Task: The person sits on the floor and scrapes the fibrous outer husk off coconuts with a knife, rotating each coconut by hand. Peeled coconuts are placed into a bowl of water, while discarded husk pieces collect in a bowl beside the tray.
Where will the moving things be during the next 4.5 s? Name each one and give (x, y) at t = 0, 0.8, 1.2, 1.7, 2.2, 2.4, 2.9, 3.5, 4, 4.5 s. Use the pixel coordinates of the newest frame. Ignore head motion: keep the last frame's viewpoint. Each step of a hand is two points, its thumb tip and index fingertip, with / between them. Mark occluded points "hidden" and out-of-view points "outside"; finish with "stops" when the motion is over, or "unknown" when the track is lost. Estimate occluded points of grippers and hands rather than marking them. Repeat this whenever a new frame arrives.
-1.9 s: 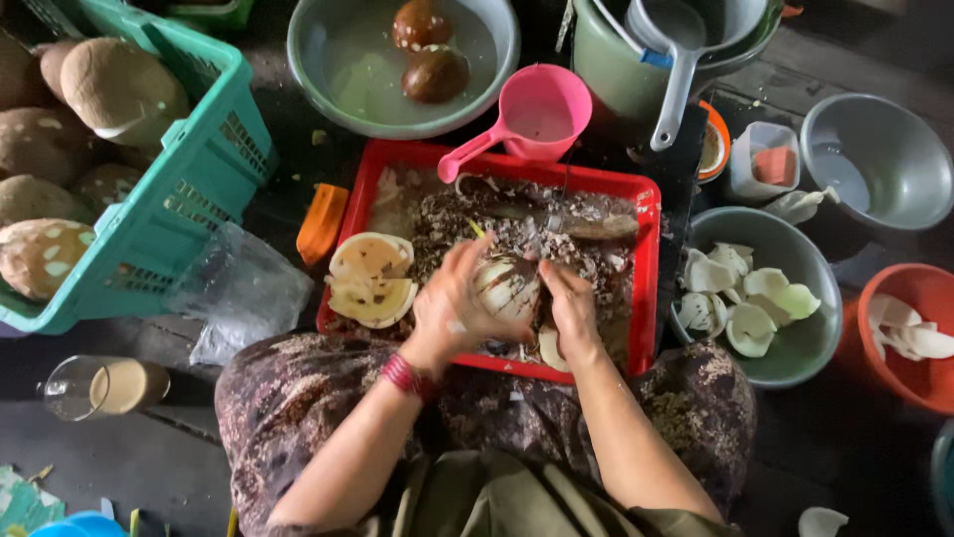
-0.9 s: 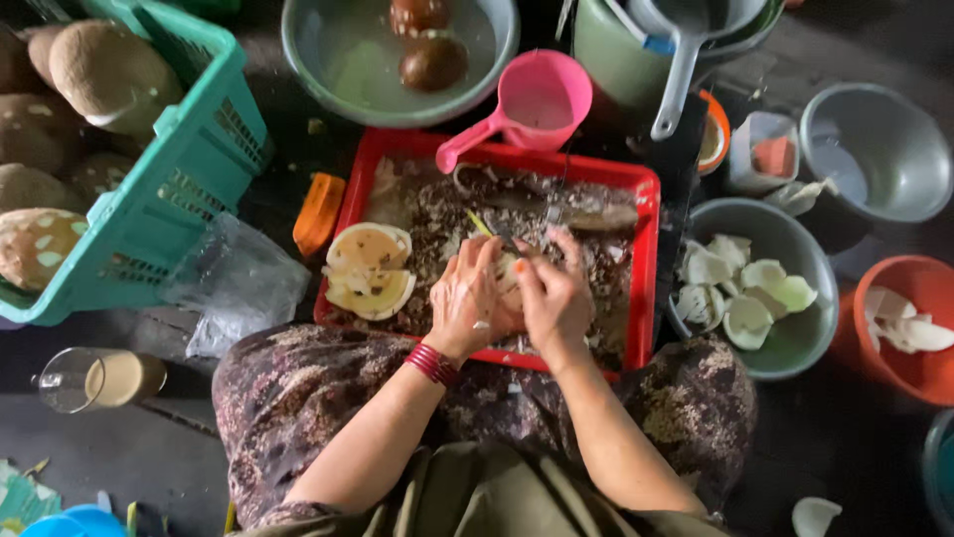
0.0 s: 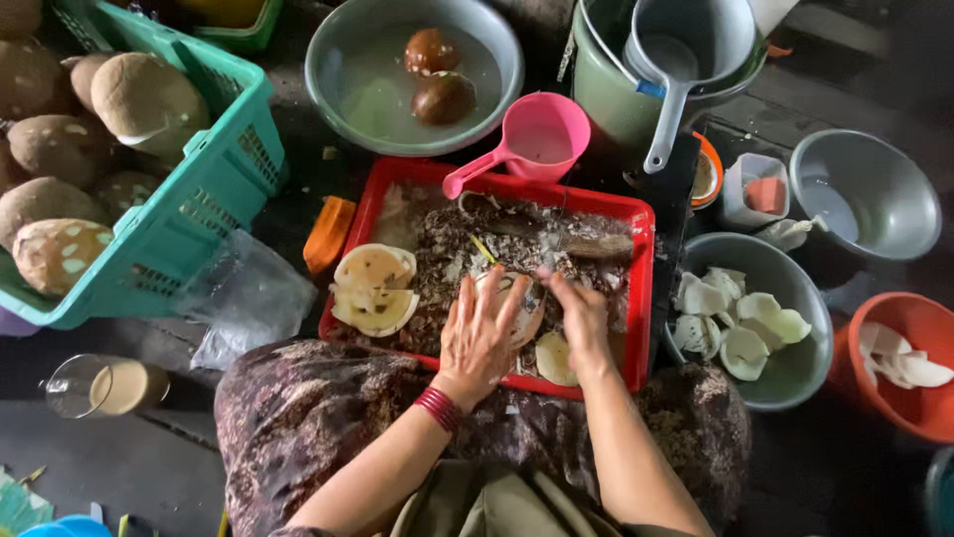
small black-handled knife: (546, 260) (505, 284) (496, 282) (486, 280) (563, 262) (541, 256) (522, 283) (537, 272) (547, 264) (527, 254)
left hand: (509, 336)/(516, 269) (530, 337)/(505, 275) (526, 326)/(510, 274) (524, 330)/(508, 267) (521, 344)/(504, 270) (514, 341)/(496, 259) (530, 336)/(511, 271) (526, 324)/(514, 266) (525, 340)/(487, 261) (522, 348)/(495, 261)
right hand: (554, 271)/(541, 269) (518, 294)/(521, 272) (533, 283)/(536, 284) (525, 294)/(526, 282) (547, 277)/(540, 270) (553, 281)/(540, 275) (534, 292)/(531, 282) (532, 281)/(535, 265) (554, 280)/(541, 276) (538, 285)/(520, 276)

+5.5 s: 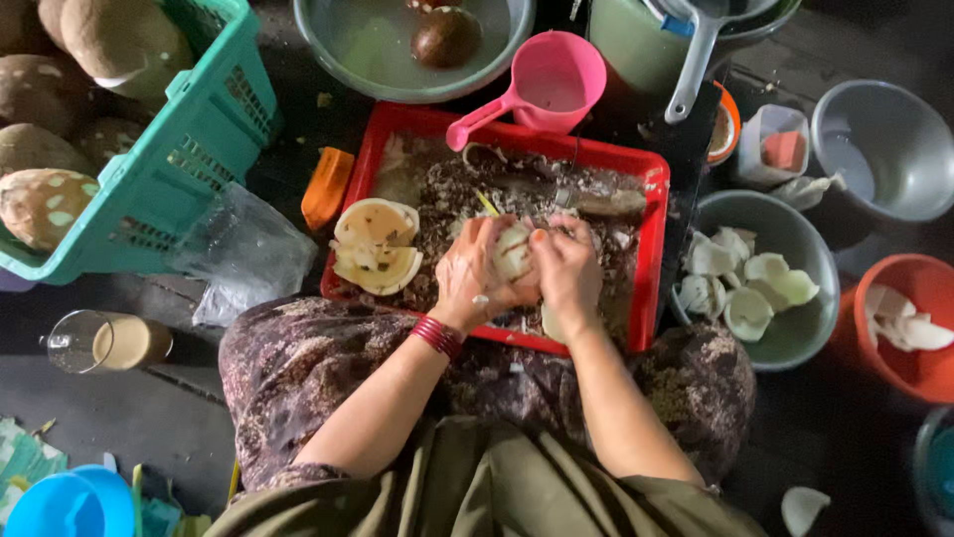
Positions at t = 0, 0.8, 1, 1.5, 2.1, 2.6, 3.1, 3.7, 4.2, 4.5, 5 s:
small black-handled knife: (528, 213) (505, 226) (499, 230) (549, 215) (511, 227) (524, 224) (537, 222) (544, 241) (492, 245) (489, 247) (524, 230)
left hand: (532, 289)/(511, 227) (529, 292)/(506, 228) (527, 269)/(504, 225) (534, 299)/(504, 225) (537, 292)/(522, 224) (530, 286)/(516, 225) (531, 297)/(515, 239) (515, 306)/(504, 217) (524, 283)/(516, 229) (526, 288)/(511, 239) (526, 293)/(516, 239)
right hand: (534, 245)/(538, 233) (541, 240)/(534, 248) (530, 251)/(531, 230) (546, 236)/(545, 238) (534, 255)/(534, 239) (531, 262)/(533, 248) (537, 250)/(539, 256) (553, 255)/(544, 255) (525, 262)/(526, 253) (518, 254)/(523, 242) (526, 251)/(527, 246)

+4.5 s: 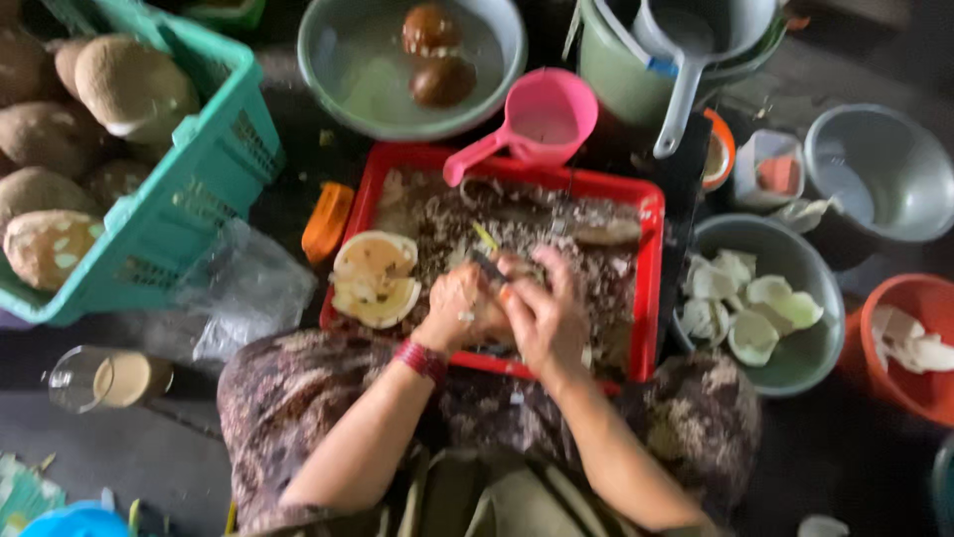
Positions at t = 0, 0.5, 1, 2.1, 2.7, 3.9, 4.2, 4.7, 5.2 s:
small black-handled knife: (489, 270) (524, 252) (553, 238) (524, 246) (525, 263) (521, 268) (529, 261) (542, 250) (521, 256)
left hand: (527, 310)/(511, 262) (527, 315)/(516, 261) (515, 295)/(482, 257) (532, 321)/(503, 257) (533, 322)/(510, 258) (534, 325)/(504, 251) (528, 324)/(516, 260) (531, 331)/(520, 254) (531, 325)/(508, 258)
right hand: (518, 277)/(523, 265) (526, 274)/(527, 268) (566, 267)/(552, 261) (528, 270)/(513, 268) (529, 279)/(528, 268) (539, 277)/(532, 263) (528, 273)/(522, 270) (543, 269)/(529, 273) (530, 279)/(527, 265)

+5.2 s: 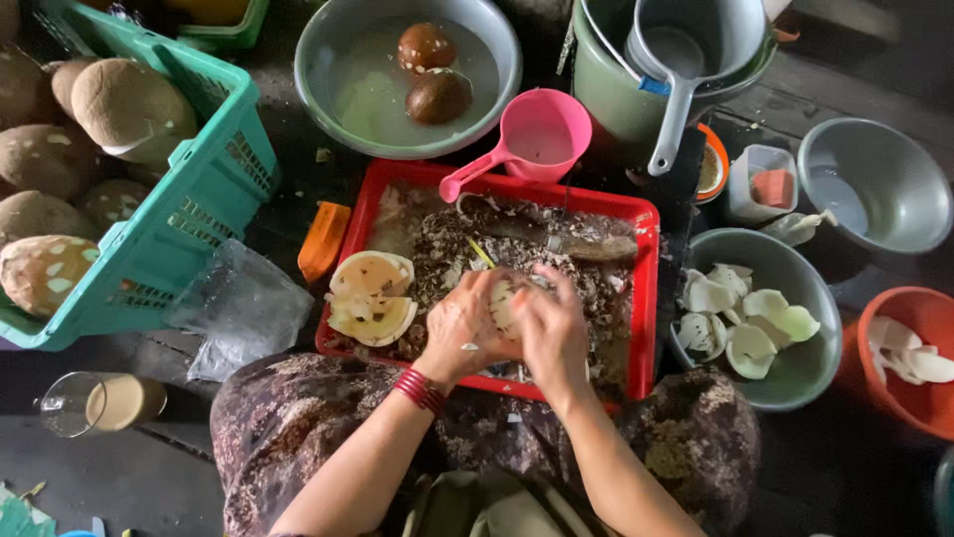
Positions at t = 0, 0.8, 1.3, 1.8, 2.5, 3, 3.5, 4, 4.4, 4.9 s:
small black-handled knife: (518, 267) (482, 277) (531, 252) (510, 265) (478, 285) (518, 255) (530, 252) (540, 249) (544, 242) (507, 279)
right hand: (527, 290)/(523, 276) (519, 291)/(520, 284) (534, 275)/(523, 283) (523, 291)/(518, 278) (520, 290)/(524, 275) (524, 277)/(517, 281) (532, 276)/(520, 276) (551, 265)/(534, 266) (560, 267)/(541, 268) (523, 291)/(520, 274)

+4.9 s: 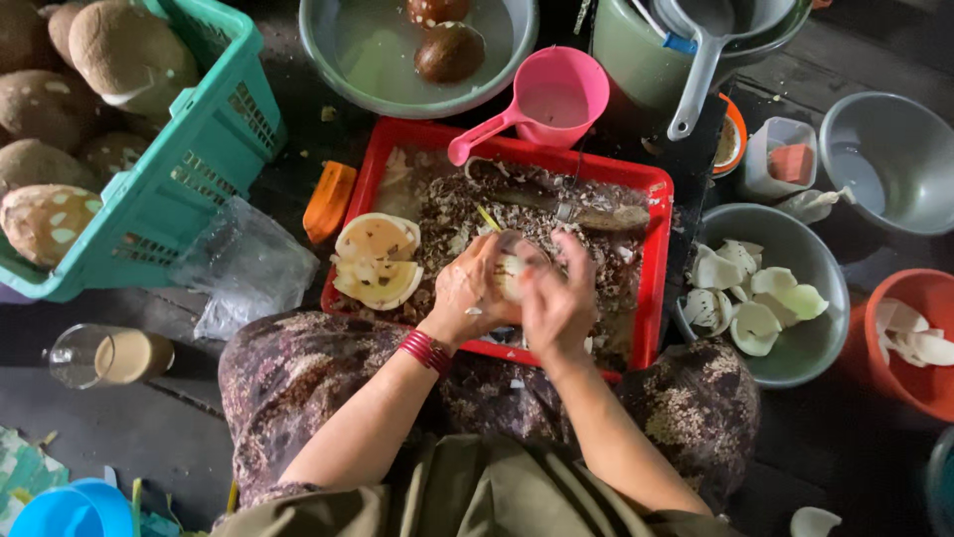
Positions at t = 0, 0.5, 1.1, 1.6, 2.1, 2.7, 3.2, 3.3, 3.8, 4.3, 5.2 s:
small black-handled knife: (514, 251) (532, 207) (548, 221) (550, 224) (534, 250) (527, 210) (480, 252) (492, 246) (544, 221) (542, 217) (516, 212)
left hand: (535, 304)/(515, 233) (526, 314)/(517, 237) (515, 327)/(520, 242) (507, 333)/(484, 242) (516, 336)/(504, 238) (531, 311)/(519, 243) (536, 302)/(526, 236) (535, 301)/(521, 234) (522, 299)/(487, 223) (530, 315)/(501, 231) (522, 309)/(507, 246)
right hand: (530, 263)/(528, 245) (533, 236)/(520, 230) (547, 247)/(537, 250) (561, 246)/(544, 245) (553, 260)/(536, 254) (525, 253)/(521, 252) (520, 256)/(523, 241) (530, 251)/(529, 233) (558, 241)/(548, 259) (551, 248)/(536, 243) (522, 249)/(515, 247)

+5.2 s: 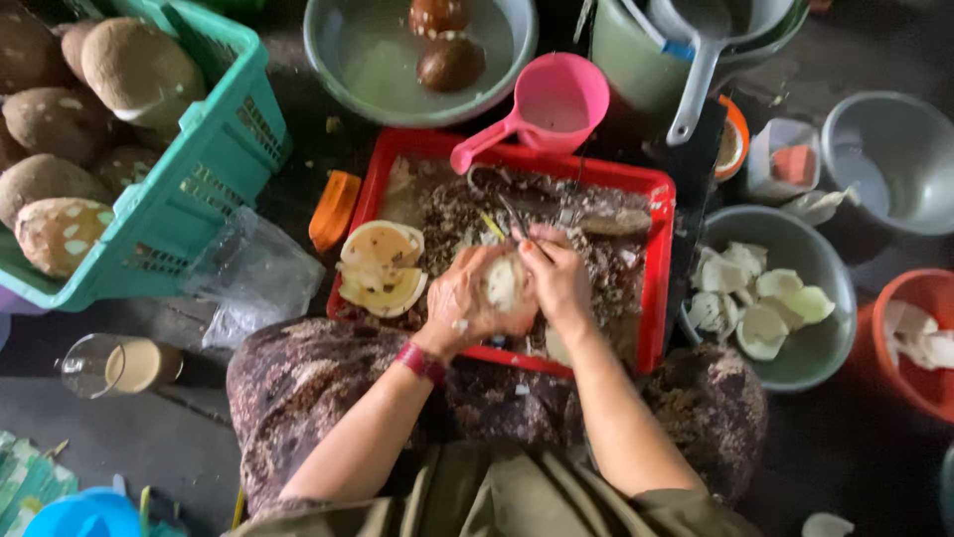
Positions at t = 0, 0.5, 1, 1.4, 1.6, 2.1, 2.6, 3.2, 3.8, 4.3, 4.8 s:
partly peeled white coconut: (505, 289) (517, 290) (515, 288) (509, 291) (510, 290) (511, 293) (516, 289) (526, 287) (521, 293) (518, 286) (507, 281)
small black-handled knife: (514, 221) (546, 235) (547, 227) (539, 230) (536, 228) (538, 226) (540, 225) (556, 226) (541, 222) (588, 224) (563, 270)
left hand: (522, 316)/(506, 254) (526, 333)/(527, 262) (527, 336)/(501, 245) (523, 342)/(498, 244) (521, 338)/(500, 250) (528, 312)/(512, 256) (527, 317)/(519, 251) (534, 334)/(522, 244) (540, 304)/(523, 255) (514, 335)/(510, 240) (521, 326)/(491, 236)
right hand: (520, 257)/(514, 255) (551, 255)/(540, 254) (553, 252)/(540, 247) (552, 258)/(535, 250) (545, 257)/(530, 249) (528, 267)/(529, 262) (541, 256)/(540, 259) (561, 258)/(547, 255) (546, 258)/(546, 253) (595, 249)/(603, 241) (568, 290)/(575, 276)

